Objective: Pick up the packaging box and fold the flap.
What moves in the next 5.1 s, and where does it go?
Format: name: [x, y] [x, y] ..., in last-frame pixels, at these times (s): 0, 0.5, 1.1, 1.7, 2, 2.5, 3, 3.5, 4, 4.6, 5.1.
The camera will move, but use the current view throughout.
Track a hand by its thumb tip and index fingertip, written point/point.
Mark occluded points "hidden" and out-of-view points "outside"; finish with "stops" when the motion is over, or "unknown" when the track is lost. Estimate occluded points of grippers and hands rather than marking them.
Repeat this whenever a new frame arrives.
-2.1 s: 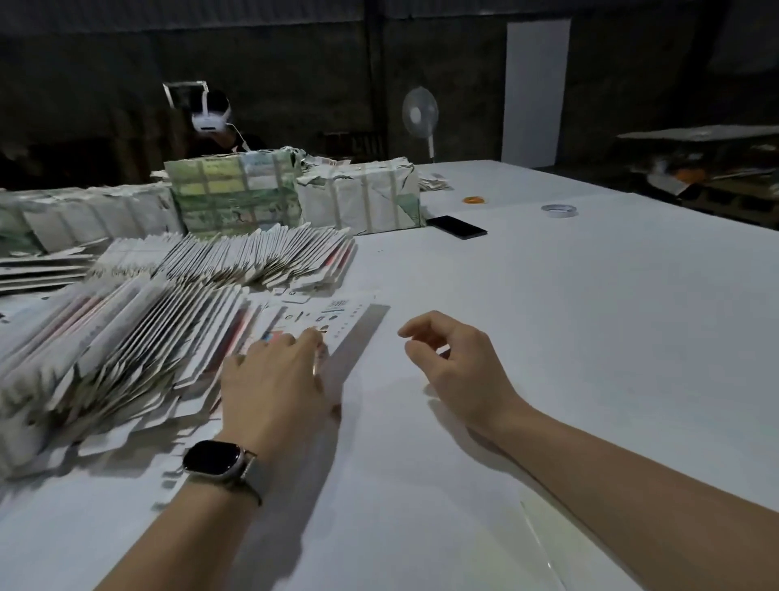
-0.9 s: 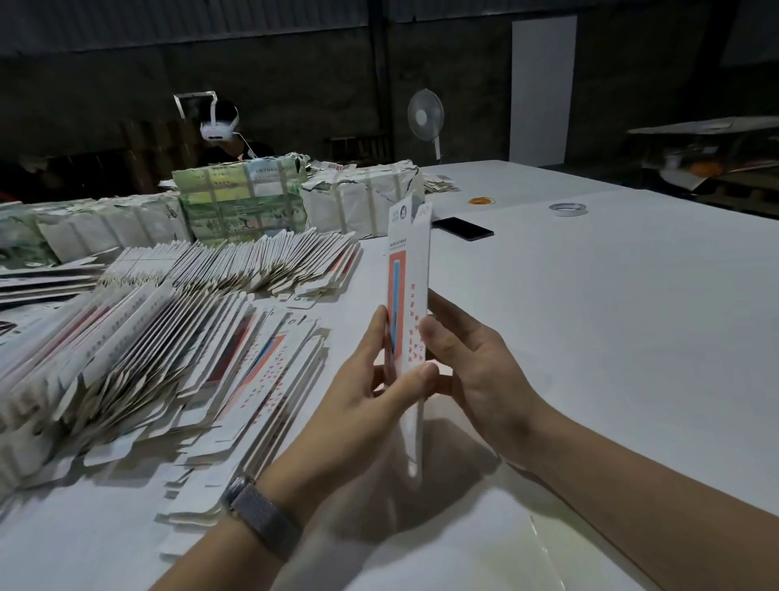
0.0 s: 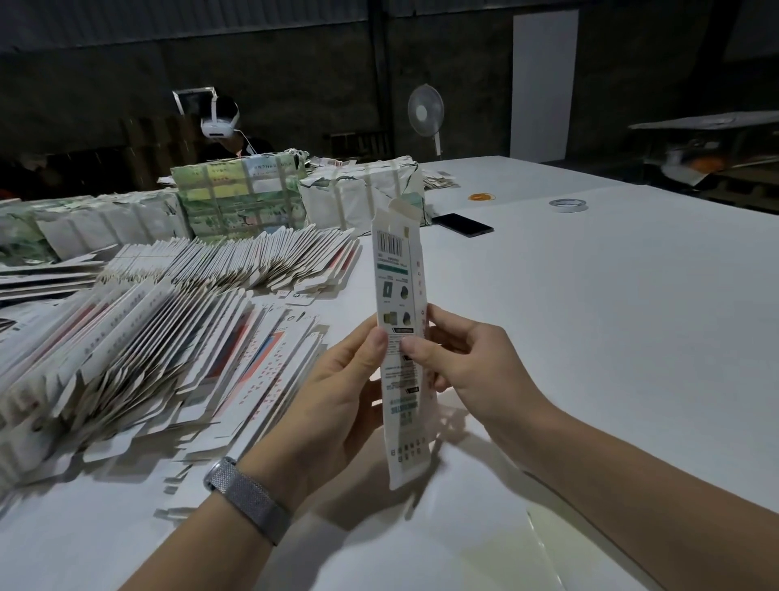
white printed toothbrush packaging box: [403, 341] [401, 341] [409, 331] [401, 369] [426, 382] [419, 400] [425, 410] [427, 420] [428, 429] stops
left hand: [394, 329]/[426, 320] [382, 335]/[401, 306] [389, 335]/[395, 307] [375, 328]/[366, 305] [399, 344]/[388, 317] [379, 328]/[370, 282] [383, 337]/[382, 290] [385, 341]/[388, 300] [391, 345]/[395, 305] [392, 345]/[379, 303] [389, 348]/[389, 318]
right hand: [402, 337]/[398, 309] [399, 345]/[389, 312] [428, 315]/[401, 299] [416, 334]/[386, 337] [430, 314]/[399, 287] [416, 333]/[410, 263] [417, 335]/[411, 272] [423, 346]/[410, 290] [426, 332]/[417, 307] [426, 331]/[441, 294] [424, 334]/[429, 291]

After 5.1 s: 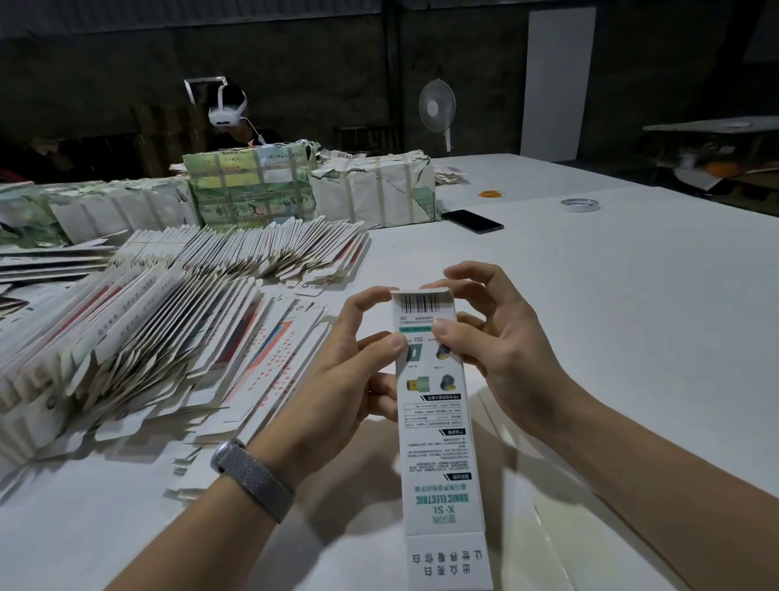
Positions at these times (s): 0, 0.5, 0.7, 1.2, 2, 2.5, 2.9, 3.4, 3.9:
white printed toothbrush packaging box: [436, 424] [434, 426] [436, 428] [436, 429] [441, 439] [428, 444] [432, 450] stops
left hand: [401, 339]/[402, 309] [404, 340]/[405, 297] [405, 342]/[405, 299] [402, 342]/[405, 301] [422, 349]/[426, 303] [419, 352]/[428, 307] [425, 358]/[437, 313] [426, 359]/[436, 305] [430, 362]/[437, 300]
right hand: [437, 326]/[444, 283] [437, 329]/[434, 280] [437, 329]/[436, 288] [437, 331]/[429, 300] [442, 303]/[447, 315] [431, 310]/[437, 324] [434, 317]/[442, 326] [438, 314]/[444, 331] [444, 307]/[444, 324]

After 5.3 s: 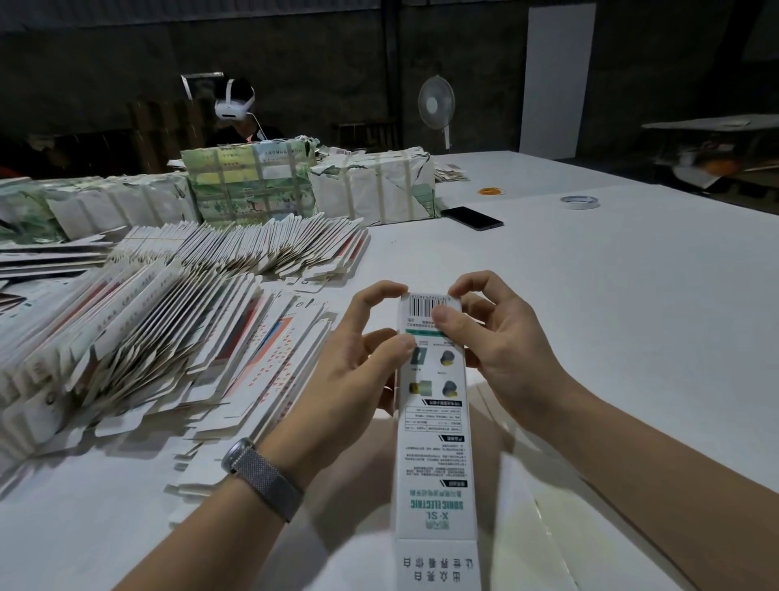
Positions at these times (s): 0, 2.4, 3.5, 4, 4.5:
white printed toothbrush packaging box: [435, 429] outside hidden hidden hidden
white printed toothbrush packaging box: hidden hidden [295, 336] [285, 343] [411, 333]
left hand: [409, 337]/[408, 297] [388, 355]/[410, 337] [309, 362]/[317, 326] [309, 336]/[325, 297] [373, 310]/[370, 265]
right hand: [438, 313]/[450, 302] [707, 303]/[700, 287] [430, 343]/[416, 337] [430, 343]/[416, 339] [435, 311]/[413, 310]

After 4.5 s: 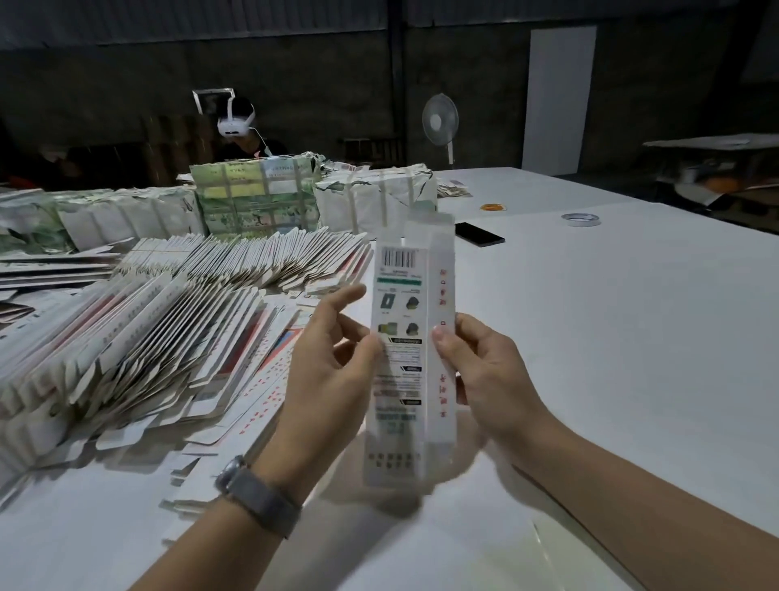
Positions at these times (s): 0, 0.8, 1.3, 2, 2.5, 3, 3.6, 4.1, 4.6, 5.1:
white printed toothbrush packaging box: [411, 351] [419, 379] [428, 382] [428, 382] [431, 381] [421, 400] [435, 418] [435, 430] [434, 444] [435, 443]
left hand: [374, 328]/[372, 284] [406, 347]/[435, 334] [413, 354]/[433, 329] [410, 360]/[427, 337] [414, 360]/[417, 334] [394, 341]/[404, 334] [410, 349]/[401, 306] [396, 346]/[401, 310] [399, 360]/[411, 327] [407, 361]/[410, 324]
right hand: [435, 329]/[414, 328] [419, 343]/[402, 328] [418, 352]/[397, 328] [414, 361]/[400, 333] [438, 329]/[407, 332] [428, 349]/[400, 351] [436, 337]/[426, 290] [427, 345]/[424, 297] [438, 346]/[427, 328] [439, 343]/[448, 316]

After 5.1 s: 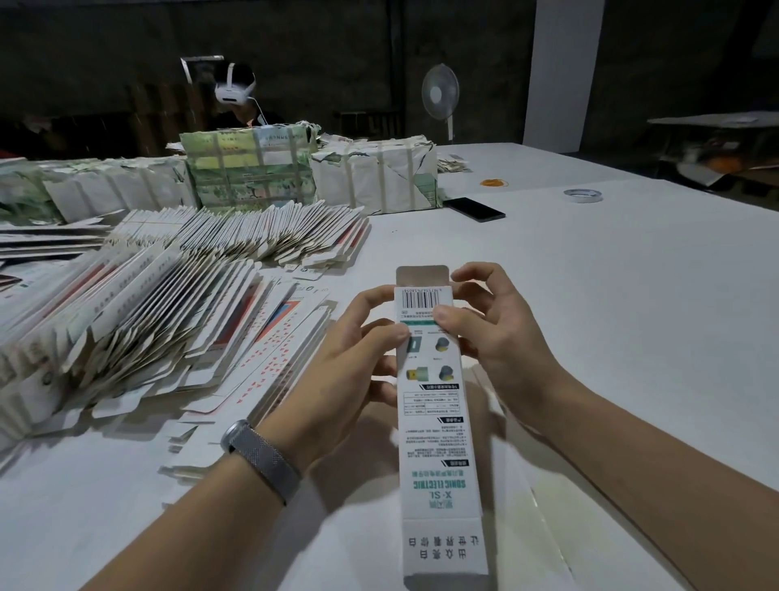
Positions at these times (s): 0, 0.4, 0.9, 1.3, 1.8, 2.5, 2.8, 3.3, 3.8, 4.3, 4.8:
white printed toothbrush packaging box: [435, 412] [433, 413] [432, 415] [434, 416] [445, 434] [441, 440] [437, 446] [443, 447] [435, 446] [443, 423] [445, 423]
left hand: [407, 330]/[410, 294] [407, 327]/[412, 302] [406, 328]/[416, 298] [408, 327]/[416, 296] [426, 339]/[430, 305] [424, 346]/[437, 310] [428, 350]/[435, 309] [438, 356]/[438, 311] [428, 349]/[438, 311] [414, 326]/[408, 296] [410, 329]/[407, 293]
right hand: [439, 313]/[449, 285] [439, 315]/[431, 286] [438, 316]/[434, 299] [439, 317]/[431, 298] [441, 298]/[453, 320] [433, 310]/[436, 325] [432, 314]/[437, 324] [438, 309]/[437, 322] [441, 305]/[437, 322] [435, 311]/[442, 291] [438, 306]/[450, 299]

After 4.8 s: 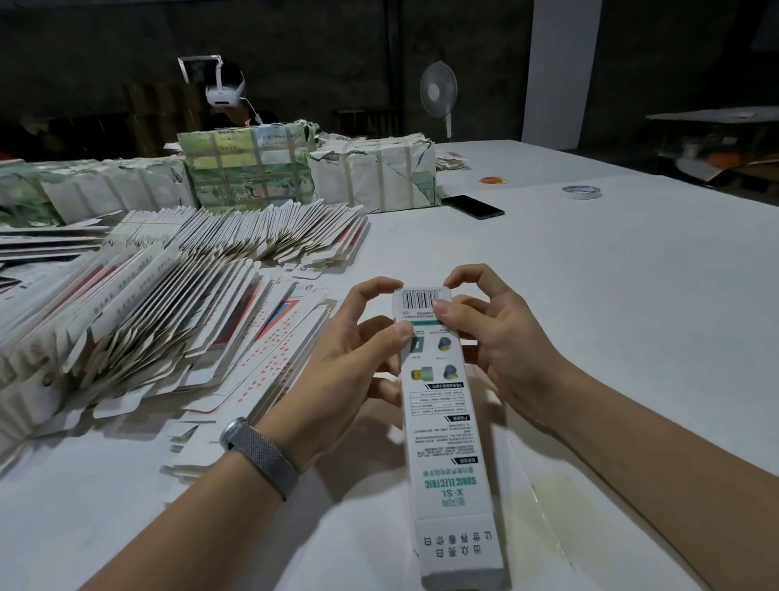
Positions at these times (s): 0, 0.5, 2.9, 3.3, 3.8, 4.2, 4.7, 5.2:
white printed toothbrush packaging box: [444, 417] [436, 415] outside hidden hidden hidden hidden hidden
white printed toothbrush packaging box: hidden hidden hidden hidden [310, 333] [296, 336] [395, 344] [393, 358]
left hand: [410, 327]/[406, 291] [407, 323]/[404, 288] [403, 353]/[412, 341] [360, 350]/[353, 316] [330, 339]/[330, 316] [321, 306]/[340, 280] [373, 305]/[378, 269] [375, 293]/[346, 236]
right hand: [438, 303]/[449, 296] [433, 297]/[445, 291] [567, 294]/[561, 298] [395, 332]/[382, 335] [404, 341]/[388, 344] [403, 330]/[395, 328] [413, 301]/[403, 278] [396, 318]/[396, 302]

